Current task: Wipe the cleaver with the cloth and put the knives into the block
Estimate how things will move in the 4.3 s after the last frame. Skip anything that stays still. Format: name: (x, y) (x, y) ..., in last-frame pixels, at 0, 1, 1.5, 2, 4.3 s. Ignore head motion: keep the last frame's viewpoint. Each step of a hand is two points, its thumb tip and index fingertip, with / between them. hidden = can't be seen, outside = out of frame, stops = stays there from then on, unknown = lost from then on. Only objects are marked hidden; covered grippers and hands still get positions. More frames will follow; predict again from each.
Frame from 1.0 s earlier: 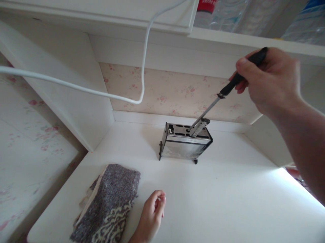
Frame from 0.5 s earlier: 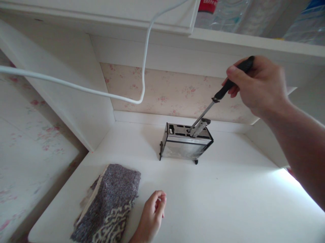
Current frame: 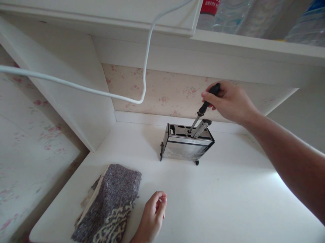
black-handled knife: (204, 108) (193, 123) (194, 125) (194, 125) (196, 123)
grey patterned cloth: (109, 205) (109, 205) (109, 205) (122, 210) (253, 199)
left hand: (167, 197)/(168, 199) (166, 199)/(168, 201) (139, 203)/(142, 200) (119, 195)/(117, 183) (176, 141)/(171, 131)
right hand: (201, 96)/(203, 96) (188, 121)/(190, 117) (201, 172)/(200, 172) (153, 212)/(150, 199) (212, 137)/(209, 134)

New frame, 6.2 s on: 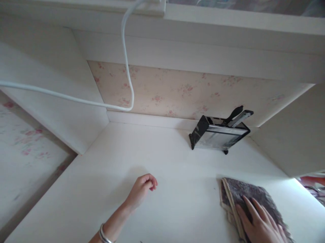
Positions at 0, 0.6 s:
left hand: (153, 184)/(156, 185) (143, 190)/(143, 191)

